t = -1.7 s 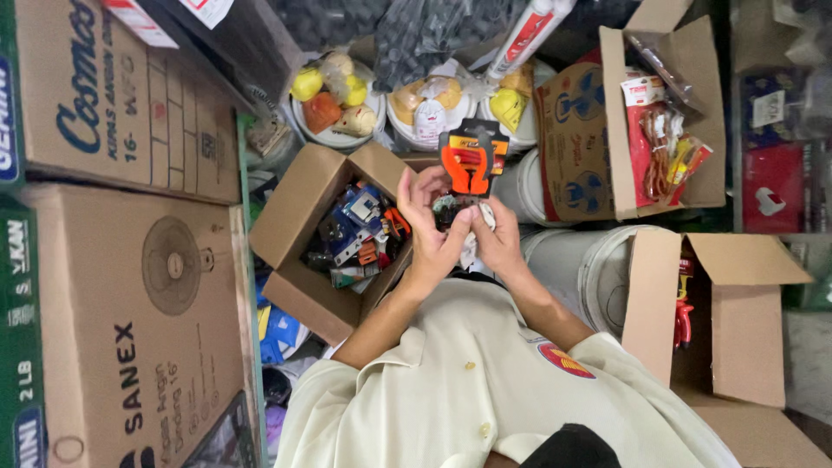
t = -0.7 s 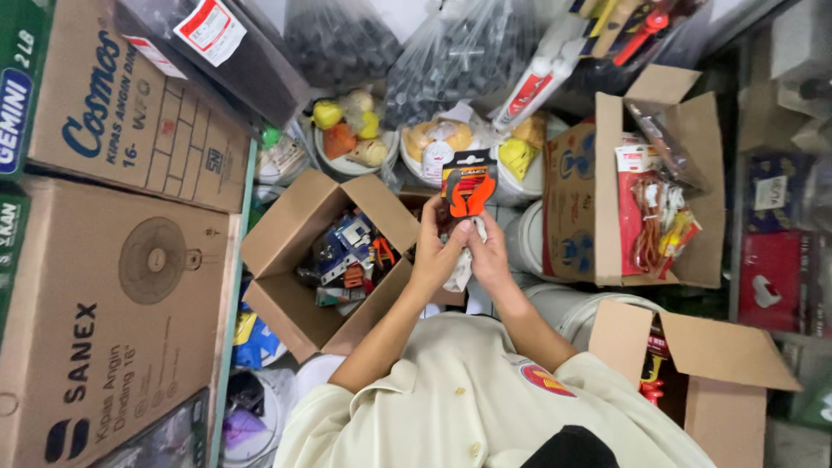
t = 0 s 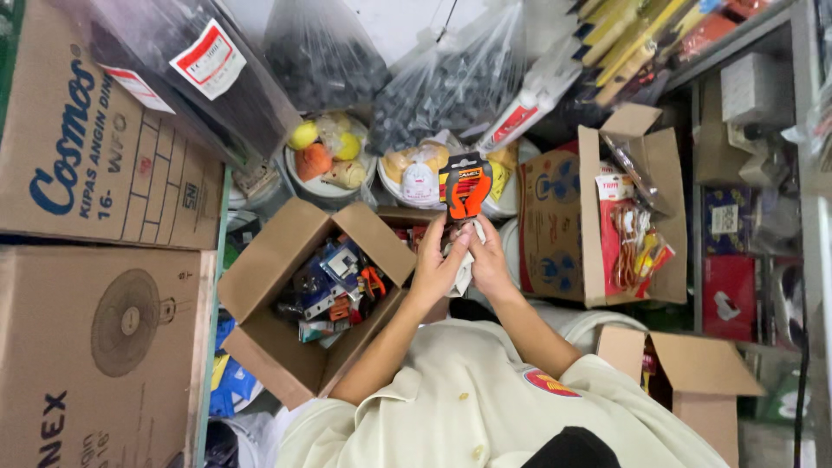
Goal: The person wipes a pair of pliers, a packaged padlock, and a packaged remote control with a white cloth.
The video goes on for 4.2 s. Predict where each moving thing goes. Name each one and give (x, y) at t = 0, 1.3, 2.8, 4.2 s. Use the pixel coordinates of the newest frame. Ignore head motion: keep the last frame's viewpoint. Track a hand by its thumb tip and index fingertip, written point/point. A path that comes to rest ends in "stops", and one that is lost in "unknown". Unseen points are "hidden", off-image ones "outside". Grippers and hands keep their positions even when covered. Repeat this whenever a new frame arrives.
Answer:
orange-handled carded pliers: (464, 195) outside hidden hidden
white cloth: (464, 263) (492, 22) (417, 208) (380, 326)
left hand: (468, 236)/(457, 212) (494, 24)/outside (407, 210)/(413, 193) (355, 282)/(340, 279)
right hand: (468, 226)/(460, 214) (490, 8)/outside (430, 197)/(419, 202) (374, 308)/(375, 307)

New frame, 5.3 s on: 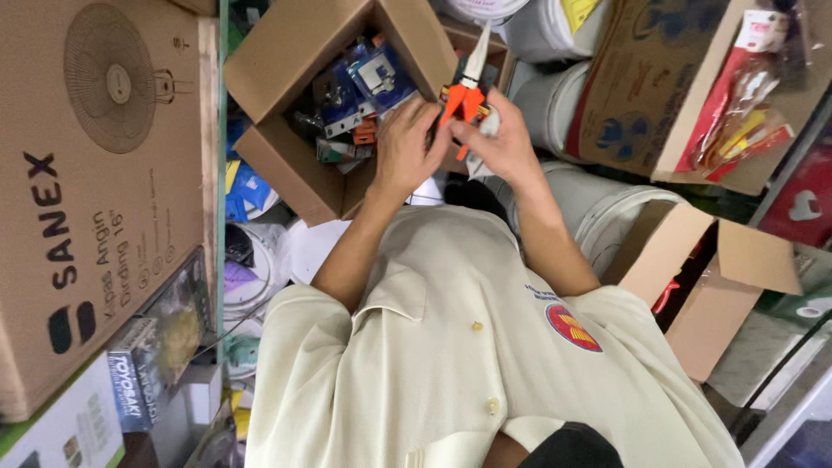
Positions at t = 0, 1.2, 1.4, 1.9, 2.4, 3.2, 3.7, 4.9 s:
orange and grey long-nose pliers: (465, 96) (504, 236) (488, 254) (574, 211) (522, 162) (518, 177) (532, 174) (501, 145)
white cloth: (482, 146) (586, 112) (521, 199) (588, 179) (582, 182) (582, 161) (614, 143) (515, 201)
left hand: (446, 127)/(441, 108) (501, 223)/(517, 205) (497, 219)/(515, 202) (487, 221)/(569, 167) (486, 144)/(515, 96) (497, 130)/(528, 112) (536, 145)/(540, 120) (477, 103)/(493, 89)
right hand: (451, 128)/(457, 95) (586, 110)/(589, 106) (539, 224)/(537, 197) (625, 154)/(605, 161) (632, 167)/(620, 154) (562, 162)/(592, 139) (617, 126)/(631, 108) (509, 216)/(521, 195)

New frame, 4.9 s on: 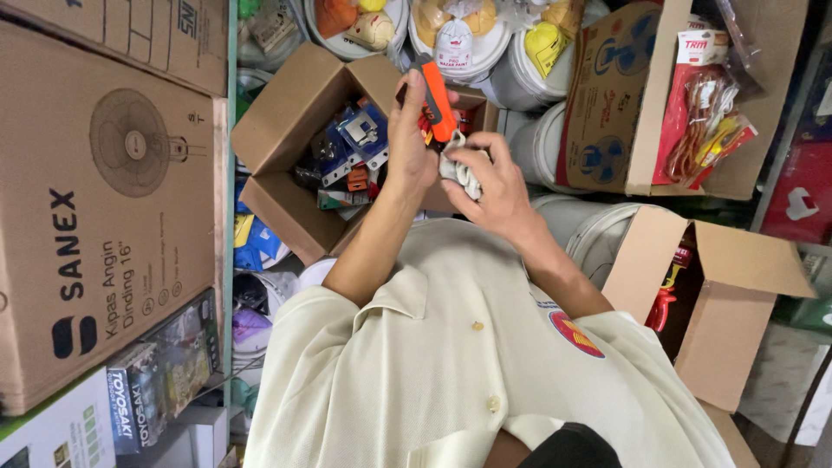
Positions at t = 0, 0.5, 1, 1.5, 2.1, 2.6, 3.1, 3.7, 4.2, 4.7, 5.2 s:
orange and grey long-nose pliers: (437, 110) (468, 160) (474, 156) (483, 172) (476, 158) (483, 164) (490, 159) (489, 150) (489, 170) (463, 93) (471, 116)
white cloth: (460, 166) (515, 152) (549, 135) (505, 132) (531, 142) (530, 152) (527, 144) (559, 119) (511, 136) (481, 161) (481, 209)
left hand: (411, 75)/(429, 70) (453, 113)/(484, 123) (450, 135)/(487, 153) (469, 154)/(485, 166) (463, 142)/(483, 163) (470, 152)/(495, 164) (476, 148)/(492, 168) (473, 137)/(493, 166) (473, 136)/(505, 189) (442, 107)/(461, 93) (461, 103)/(497, 75)
right hand: (458, 183)/(464, 159) (492, 138)/(501, 122) (585, 109)/(586, 87) (509, 155)/(495, 112) (507, 146)/(513, 125) (504, 154)/(511, 147) (502, 150)/(514, 142) (562, 112)/(560, 101) (506, 143)/(506, 116) (471, 166)/(490, 106) (479, 176)/(469, 164)

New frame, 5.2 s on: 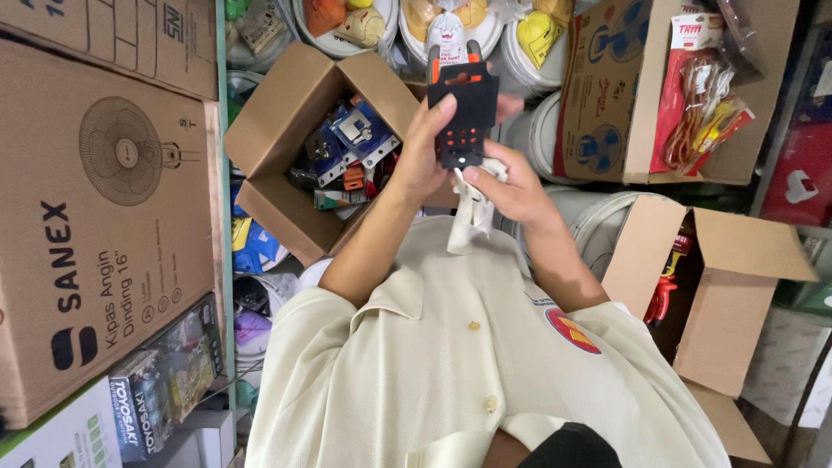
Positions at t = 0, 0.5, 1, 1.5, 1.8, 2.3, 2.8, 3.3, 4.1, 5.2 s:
orange and grey long-nose pliers: (459, 114) (449, 72) (437, 93) (519, 88) (505, 56) (513, 3) outside outside outside outside
white cloth: (473, 208) (490, 90) (483, 139) (531, 148) (528, 111) (523, 84) outside outside outside outside
left hand: (447, 102)/(483, 72) (432, 88)/(452, 67) (424, 89)/(430, 65) (515, 112)/(479, 55) (501, 91)/(487, 57) (505, 42)/(493, 6) outside outside outside outside
right hand: (470, 174)/(460, 162) (472, 140)/(462, 100) (490, 170)/(484, 156) (509, 138)/(519, 101) (506, 107)/(508, 88) (501, 71)/(508, 51) outside outside outside outside

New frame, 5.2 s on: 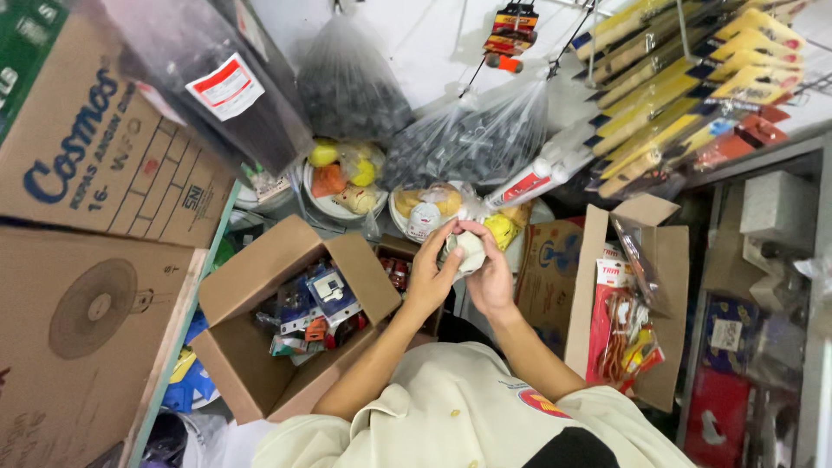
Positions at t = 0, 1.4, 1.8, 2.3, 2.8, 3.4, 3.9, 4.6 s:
white cloth: (465, 251) (340, 404) (314, 394) (296, 385) (301, 383) (282, 383) (284, 385) (324, 374)
padlock in blue packaging: (294, 306) (294, 306) (294, 306) (294, 306) (294, 306) (283, 331) (267, 349) (321, 329)
left hand: (458, 251)/(455, 219) (338, 413)/(321, 382) (309, 398)/(298, 372) (273, 356)/(273, 349) (245, 331)/(261, 331) (234, 322)/(248, 320) (216, 347)/(225, 342) (254, 359)/(267, 347)
right hand: (487, 240)/(465, 225) (339, 398)/(332, 380) (316, 396)/(311, 373) (300, 369)/(297, 351) (307, 372)/(310, 355) (286, 373)/(286, 355) (290, 372)/(287, 356) (323, 351)/(326, 338)

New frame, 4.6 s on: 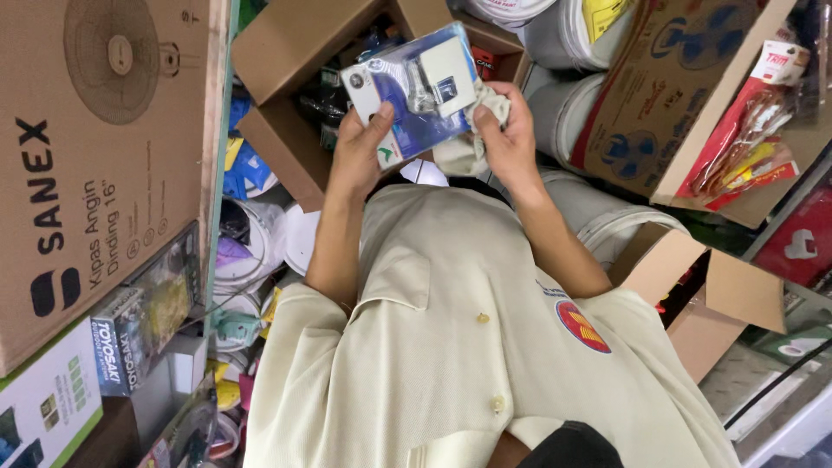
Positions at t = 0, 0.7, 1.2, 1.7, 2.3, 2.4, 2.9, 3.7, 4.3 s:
white cloth: (473, 133) (600, 158) (584, 139) (601, 148) (546, 133) (580, 128) (651, 150) (602, 146) (600, 148)
padlock in blue packaging: (413, 95) (455, 59) (499, 107) (517, 117) (505, 143) (519, 143) (503, 134) (516, 159) (518, 157)
left hand: (388, 109)/(398, 96) (434, 99)/(465, 58) (510, 138)/(514, 129) (526, 140)/(533, 127) (515, 143)/(522, 143) (514, 146)/(523, 144) (496, 135)/(511, 118) (515, 151)/(529, 138) (523, 148)/(535, 140)
right hand: (476, 103)/(477, 87) (604, 142)/(633, 114) (588, 141)/(587, 126) (603, 158)/(610, 142) (544, 149)/(543, 130) (579, 135)/(584, 115) (664, 119)/(667, 117) (594, 112)/(594, 131) (607, 109)/(606, 130)

